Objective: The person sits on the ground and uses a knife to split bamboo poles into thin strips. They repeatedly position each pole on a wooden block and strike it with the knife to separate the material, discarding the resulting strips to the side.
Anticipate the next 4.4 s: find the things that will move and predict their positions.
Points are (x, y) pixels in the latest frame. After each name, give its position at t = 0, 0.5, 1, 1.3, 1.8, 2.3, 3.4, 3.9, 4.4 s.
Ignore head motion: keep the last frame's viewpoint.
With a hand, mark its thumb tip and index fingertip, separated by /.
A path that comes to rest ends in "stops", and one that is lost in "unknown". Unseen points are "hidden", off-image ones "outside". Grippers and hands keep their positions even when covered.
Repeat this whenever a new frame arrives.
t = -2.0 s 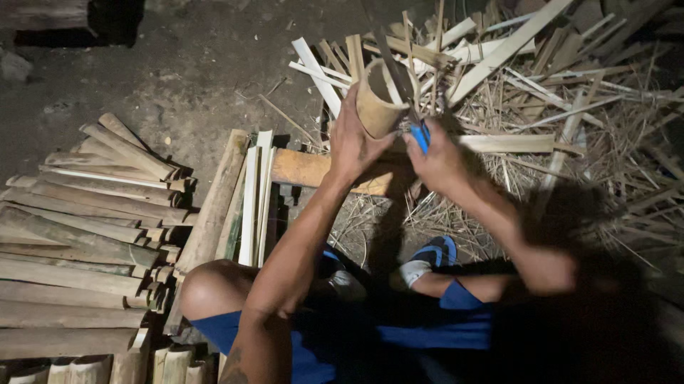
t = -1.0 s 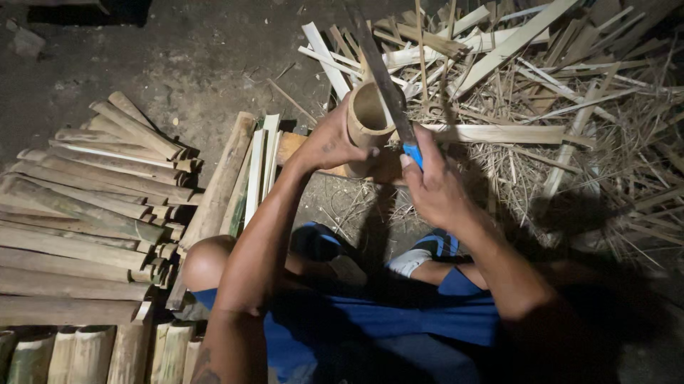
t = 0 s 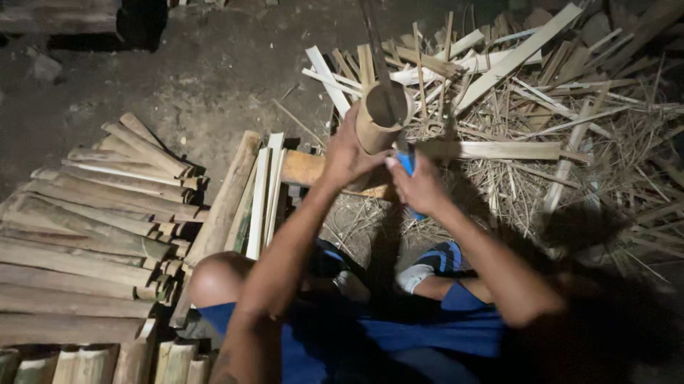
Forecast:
long knife with blue handle: (393, 112) (400, 122) (391, 112) (404, 113) (396, 119) (388, 121) (398, 114) (384, 107) (400, 81)
bamboo section: (379, 126) (377, 129) (372, 137) (371, 130) (377, 126) (380, 129) (367, 124) (368, 120) (391, 120)
left hand: (392, 157)/(358, 102) (379, 156)/(366, 97) (361, 163)/(367, 99) (366, 163)/(364, 87) (392, 156)/(352, 104) (395, 151)/(357, 94) (379, 165)/(368, 81) (389, 146)/(352, 78) (400, 143)/(367, 89)
right hand: (394, 165)/(400, 166) (412, 177)/(419, 144) (413, 168)/(413, 142) (421, 165)/(428, 142) (393, 167)/(394, 161) (415, 176)/(423, 139) (402, 165)/(412, 155) (390, 141)/(410, 116) (430, 145)/(445, 119)

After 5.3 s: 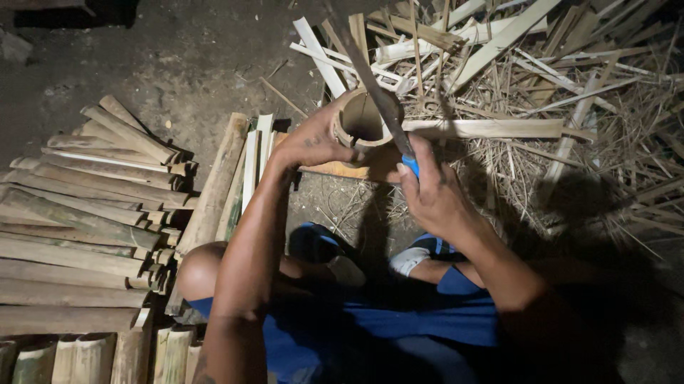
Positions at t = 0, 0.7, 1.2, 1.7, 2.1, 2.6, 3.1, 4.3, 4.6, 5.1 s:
long knife with blue handle: (382, 103) (390, 96) (363, 81) (385, 51) (423, 93) (413, 96) (384, 104) stops
bamboo section: (366, 133) (358, 116) (355, 104) (372, 94) (358, 85) (367, 89) (334, 138) (294, 116) (339, 131) (345, 134)
bunch of split bamboo slats: hidden hidden hidden hidden hidden hidden (381, 164) (454, 166) (400, 161) (379, 161)
left hand: (356, 157)/(363, 87) (350, 152)/(353, 68) (372, 143)/(340, 64) (387, 119)/(351, 68) (377, 109)/(340, 72) (358, 93)/(327, 48) (340, 73)/(332, 70) (239, 38)/(245, 48) (320, 67)/(336, 45) (344, 62)/(352, 71)
right hand: (403, 170)/(407, 138) (406, 154)/(416, 138) (380, 132)/(390, 115) (416, 123)/(422, 120) (415, 158)/(427, 153) (375, 121)/(396, 63) (366, 146)/(383, 121) (545, 130)/(558, 123) (406, 133)/(410, 106) (371, 130)/(391, 112)

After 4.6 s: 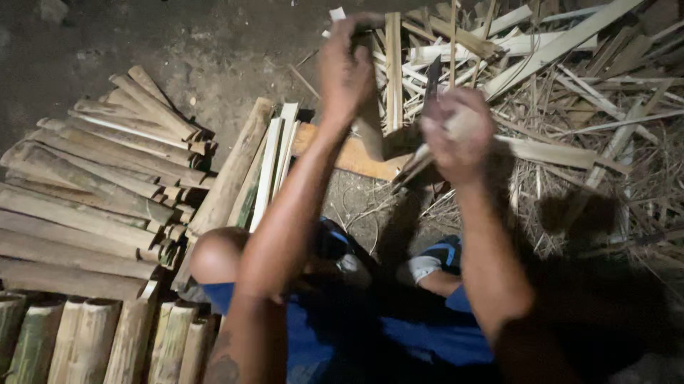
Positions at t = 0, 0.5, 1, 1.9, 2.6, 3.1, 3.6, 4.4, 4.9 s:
long knife with blue handle: (432, 91) (432, 91) (432, 91) (432, 91) (432, 91) (432, 91) (408, 65) (453, 231) (553, 250)
bamboo section: (368, 115) (373, 120) (303, 120) (383, 119) (306, 87) (237, 59) (305, 61) (360, 83) (446, 110)
bunch of split bamboo slats: (427, 155) (404, 152) (472, 172) (410, 139) (417, 140) (238, 177) (277, 154) stops
left hand: (358, 45)/(378, 22) (384, 42)/(391, 52) (211, 54)/(243, 49) (398, 66)/(401, 64) unknown
right hand: (439, 126)/(447, 98) (402, 119)/(427, 102) (589, 157)/(572, 157) (403, 103)/(430, 93) (519, 90)/(523, 93) (299, 74)/(305, 81) (425, 152)/(449, 132) (442, 213)/(440, 196) (583, 277)/(570, 252)

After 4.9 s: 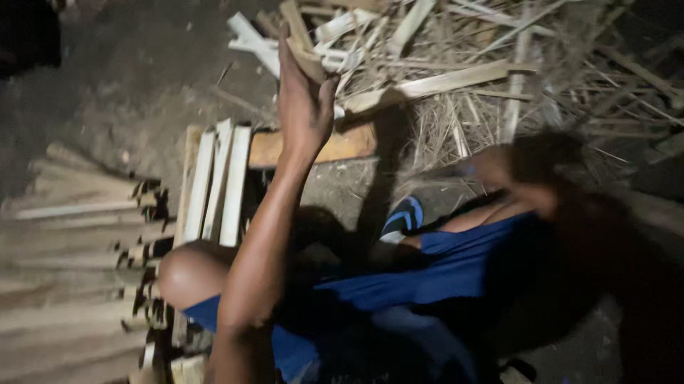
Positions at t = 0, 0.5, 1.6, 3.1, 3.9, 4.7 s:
long knife with blue handle: (449, 172) hidden (251, 68) (269, 48) (311, 123) (296, 102)
bamboo section: (317, 85) (323, 91) (305, 114) (296, 90) (323, 129) (264, 64)
left hand: (331, 83)/(279, 30) (345, 86)/(307, 29) (323, 137)/(297, 91) (219, 16)/(202, 13) (254, 98)/(248, 101) (253, 37)/(224, 13)

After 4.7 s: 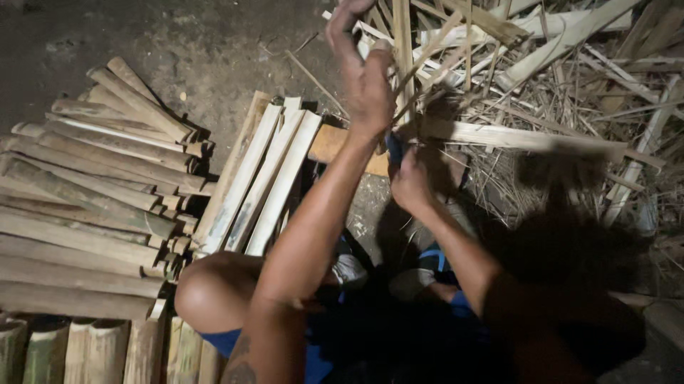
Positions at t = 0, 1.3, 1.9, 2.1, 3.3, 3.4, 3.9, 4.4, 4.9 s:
long knife with blue handle: (391, 128) (393, 78) (420, 167) (439, 158) (355, 127) (356, 136) (356, 130) (379, 158) (364, 147)
bamboo section: (382, 85) (356, 93) (330, 116) (335, 129) (354, 132) (352, 134) (348, 134) (337, 127) (331, 132)
left hand: (381, 50)/(357, 11) (332, 42)/(310, 7) (298, 72)/(294, 60) (294, 93)/(285, 74) (326, 91)/(321, 84) (320, 87)/(319, 78) (336, 90)/(328, 88) (304, 75)/(301, 75) (307, 94)/(305, 95)
right hand: (396, 173)/(404, 156) (403, 128)/(404, 127) (435, 197)/(440, 192) (447, 202)/(452, 188) (381, 189)/(382, 185) (376, 187)/(380, 184) (381, 186)/(382, 183) (387, 182)/(385, 188) (388, 192)/(390, 185)

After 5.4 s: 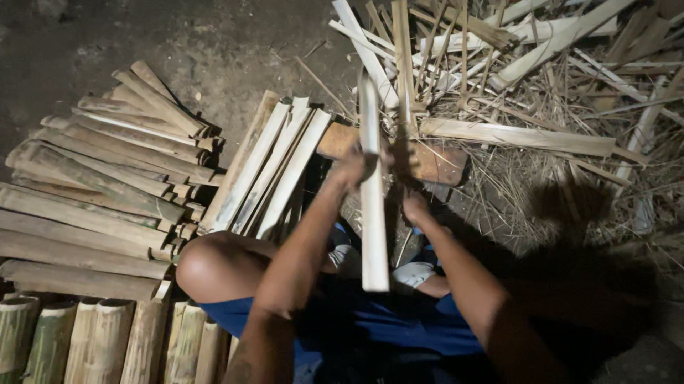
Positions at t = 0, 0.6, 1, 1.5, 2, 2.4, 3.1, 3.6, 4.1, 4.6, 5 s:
long knife with blue handle: (398, 160) (368, 143) (382, 146) (388, 159) (379, 148) (372, 139) (299, 141) (275, 179) (280, 164) (335, 116) (452, 135)
bamboo section: (372, 183) (340, 121) (337, 126) (342, 123) (336, 107) (326, 101) (179, 109) (95, 203) (86, 208) stops
narrow bamboo slat: hidden hidden hidden hidden hidden hidden hidden hidden (250, 163) (231, 88) (375, 90)
left hand: (377, 153)/(375, 141) (302, 87)/(314, 79) (288, 82)/(316, 90) (302, 75)/(317, 78) (328, 73)/(296, 56) (306, 62)/(268, 58) (214, 124)/(187, 117) (143, 203)/(120, 219) (247, 182)/(246, 180) (249, 93)/(226, 77) (390, 112)/(371, 61)
right hand: (400, 184)/(400, 205) (390, 188)/(394, 182) (392, 181)/(399, 180) (400, 188)/(405, 188) (388, 179)/(394, 177) (382, 176)/(386, 179) (330, 174)/(335, 188) (303, 201)/(313, 213) (305, 199)/(314, 203) (346, 176)/(350, 169) (450, 190)/(458, 160)

